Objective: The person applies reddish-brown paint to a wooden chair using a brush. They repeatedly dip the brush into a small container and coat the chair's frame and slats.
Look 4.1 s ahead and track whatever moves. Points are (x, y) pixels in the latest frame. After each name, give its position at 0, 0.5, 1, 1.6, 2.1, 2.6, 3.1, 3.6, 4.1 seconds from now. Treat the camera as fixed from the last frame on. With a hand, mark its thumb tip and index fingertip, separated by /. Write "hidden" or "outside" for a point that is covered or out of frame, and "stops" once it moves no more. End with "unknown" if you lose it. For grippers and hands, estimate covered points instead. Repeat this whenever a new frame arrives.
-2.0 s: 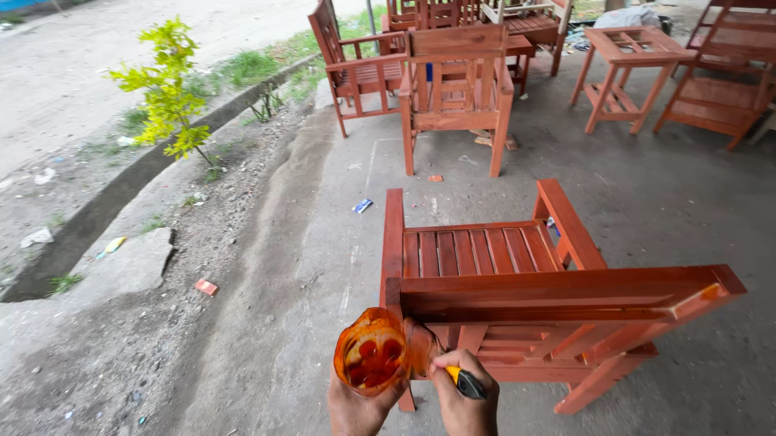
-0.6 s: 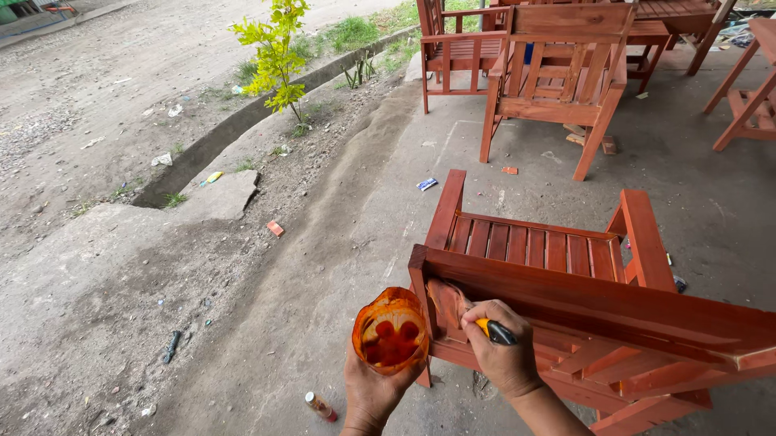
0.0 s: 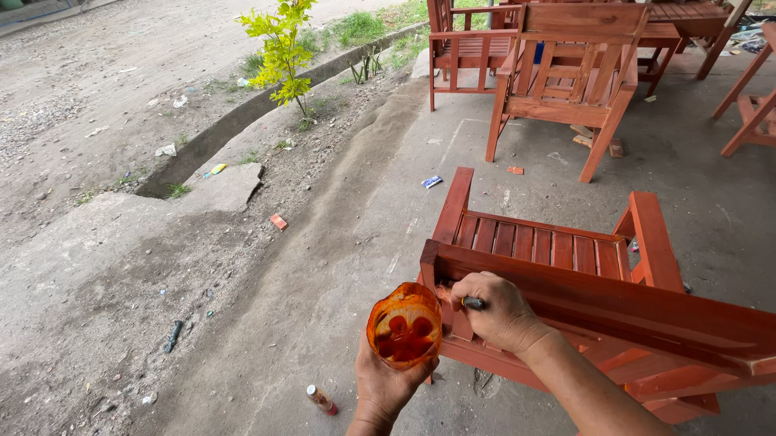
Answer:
orange-stained plastic paint container: (404, 327) (399, 324) (391, 325) (392, 310) (393, 302) (401, 306) (409, 305) (419, 300) (418, 297)
paintbrush with yellow and black handle: (460, 298) (459, 289) (555, 319) (491, 319) (470, 350) (485, 351) (486, 326) (677, 390) (504, 340)
left hand: (437, 353)/(398, 315) (433, 352)/(391, 315) (426, 348)/(381, 309) (420, 340)/(387, 295) (414, 335)/(394, 292) (421, 343)/(400, 295) (428, 345)/(409, 296) (440, 340)/(418, 283) (436, 337)/(416, 287)
right hand: (465, 295)/(456, 299) (466, 294)/(461, 297) (564, 328)/(557, 331) (487, 307)/(491, 311) (455, 353)/(462, 357) (476, 357)/(482, 362) (480, 330)/(483, 329) (670, 377)/(673, 387) (494, 342)/(497, 345)

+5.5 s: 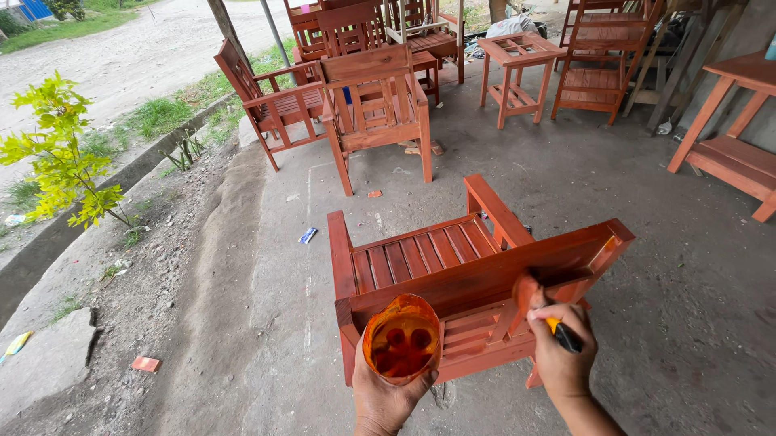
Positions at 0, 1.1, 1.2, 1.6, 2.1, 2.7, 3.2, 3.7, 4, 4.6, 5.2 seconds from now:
orange-stained plastic paint container: (403, 340) (436, 330) (439, 328) (435, 332) (435, 327) (438, 327) (436, 327) (417, 329) (422, 323) (431, 322) (425, 325)
paintbrush with yellow and black handle: (544, 314) (634, 283) (617, 296) (638, 279) (640, 293) (619, 292) (534, 315) (643, 302) (566, 313) (624, 295) (633, 286)
left hand: (438, 367)/(387, 320) (470, 363)/(419, 310) (473, 360)/(421, 308) (471, 362)/(419, 311) (472, 360)/(420, 308) (477, 359)/(424, 310) (473, 356)/(420, 309) (453, 358)/(403, 309) (460, 354)/(408, 306) (466, 354)/(416, 302) (460, 357)/(408, 305)
right hand: (530, 316)/(540, 318) (625, 283)/(630, 290) (602, 295)/(610, 299) (628, 267)/(635, 275) (624, 294)/(636, 302) (610, 291)/(615, 291) (523, 314)/(528, 319) (647, 294)/(651, 303) (566, 308)/(577, 317) (620, 288)/(630, 293) (619, 280)/(623, 286)

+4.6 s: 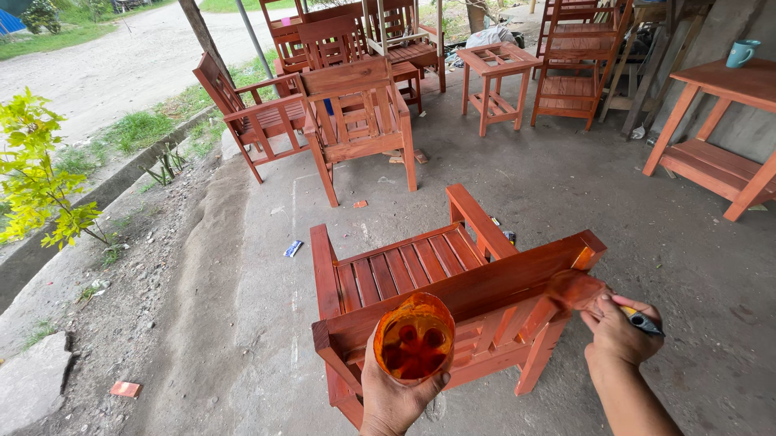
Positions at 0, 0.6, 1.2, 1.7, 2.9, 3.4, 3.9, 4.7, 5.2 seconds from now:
orange-stained plastic paint container: (415, 339) (409, 341) (404, 342) (381, 353) (379, 312) (433, 252) (412, 245) (280, 283) (328, 289)
paintbrush with yellow and black handle: (603, 303) (610, 294) (524, 313) (549, 292) (540, 255) (604, 242) (571, 239) (366, 318) (391, 266)
left hand: (450, 370)/(399, 319) (444, 374)/(391, 322) (440, 372)/(391, 323) (417, 379)/(363, 335) (417, 341)/(369, 302) (473, 280)/(417, 243) (451, 272)/(399, 236) (317, 311)/(272, 276) (359, 322)/(306, 268)
right hand: (598, 296)/(608, 300) (597, 289)/(601, 294) (519, 314)/(524, 315) (537, 291)/(545, 296) (542, 250)/(549, 246) (603, 250)/(608, 246) (569, 249)/(570, 250) (365, 331)/(367, 334) (393, 281)/(396, 286)

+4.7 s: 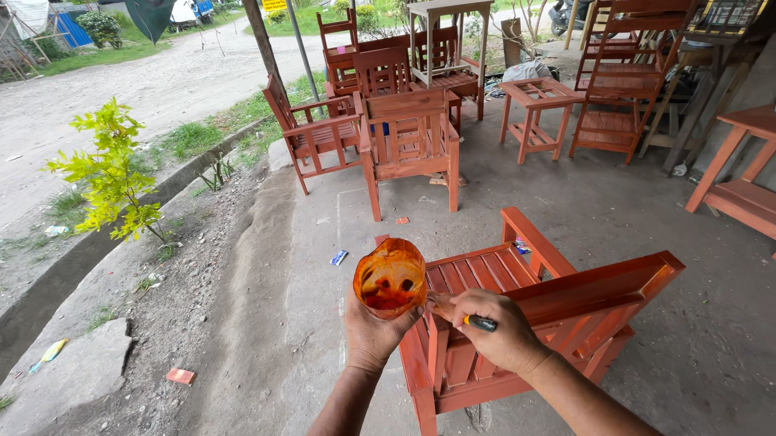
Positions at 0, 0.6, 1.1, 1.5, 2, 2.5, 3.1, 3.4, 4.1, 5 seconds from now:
orange-stained plastic paint container: (390, 279) (428, 287) (490, 304) (540, 300) (602, 286) (601, 296) (601, 300) (599, 300) (599, 297) (589, 289)
paintbrush with yellow and black handle: (460, 315) (522, 264) (536, 300) (571, 310) (679, 268) (714, 351) (657, 353) (666, 354) (670, 331) (687, 334)
left hand: (422, 304)/(381, 272) (455, 317)/(409, 269) (516, 341)/(470, 277) (574, 343)/(528, 274) (631, 324)/(595, 266) (628, 331)/(597, 284) (627, 337)/(600, 286) (626, 336)/(598, 286) (624, 335)/(596, 278) (616, 323)/(591, 275)
right hand: (458, 327)/(462, 328) (521, 276)/(527, 280) (543, 303)/(545, 313) (577, 324)/(583, 330) (668, 279)/(677, 282) (707, 353)/(715, 355) (640, 346)/(653, 352) (654, 346)/(658, 350) (660, 326)/(666, 329) (686, 329)/(693, 332)

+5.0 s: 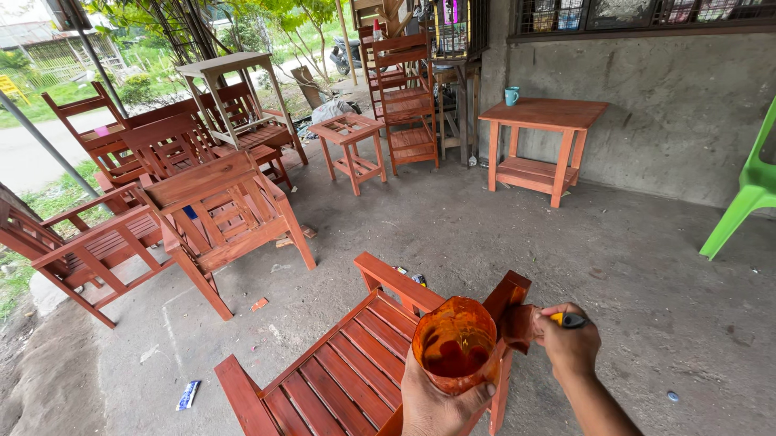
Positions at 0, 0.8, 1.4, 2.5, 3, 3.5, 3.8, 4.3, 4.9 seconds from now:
orange-stained plastic paint container: (456, 345) (466, 337) (460, 334) (465, 322) (458, 332) (453, 329) (453, 325) stops
paintbrush with yellow and black handle: (541, 322) (560, 284) (570, 307) (570, 269) (548, 330) (532, 350) (520, 362) (541, 342) (505, 393)
left hand: (496, 379)/(451, 324) (508, 377)/(458, 316) (505, 370)/(449, 316) (509, 358)/(456, 308) (503, 364)/(452, 316) (498, 361)/(451, 321) (496, 355)/(450, 315) (492, 356)/(446, 319) (491, 354)/(442, 320)
right hand: (538, 317)/(543, 318) (552, 282)/(557, 288) (567, 302)/(582, 311) (573, 259)/(573, 268) (552, 328)/(551, 331) (533, 350)/(534, 353) (520, 363)/(520, 366) (551, 334)/(550, 337) (539, 380)/(516, 381)

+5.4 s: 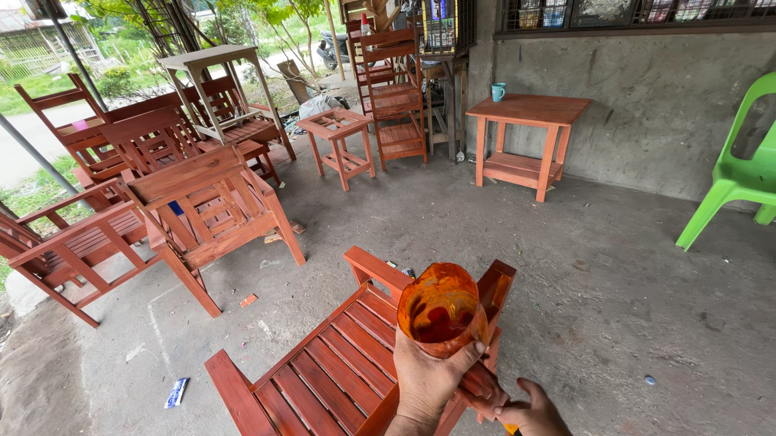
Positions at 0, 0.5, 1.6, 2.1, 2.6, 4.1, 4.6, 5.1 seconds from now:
orange-stained plastic paint container: (441, 311) (438, 310) (438, 339) (445, 376) (494, 393) (475, 386) (476, 389) (465, 400)
paintbrush with yellow and black handle: (492, 400) (514, 337) (499, 367) (500, 360) (560, 363) (518, 307) (548, 314) (529, 322)
left hand: (484, 343)/(433, 305) (480, 339)/(432, 305) (483, 372)/(435, 330) (482, 419)/(436, 348) (520, 434)/(481, 349) (417, 371)/(442, 356) (408, 373)/(431, 359) (398, 389)/(419, 370)
right hand: (498, 405)/(515, 385) (517, 365)/(520, 355) (511, 358)/(503, 359) (482, 372)/(482, 364) (562, 393)/(553, 381) (508, 309)/(507, 310) (544, 304)/(551, 304) (528, 308)/(538, 318)

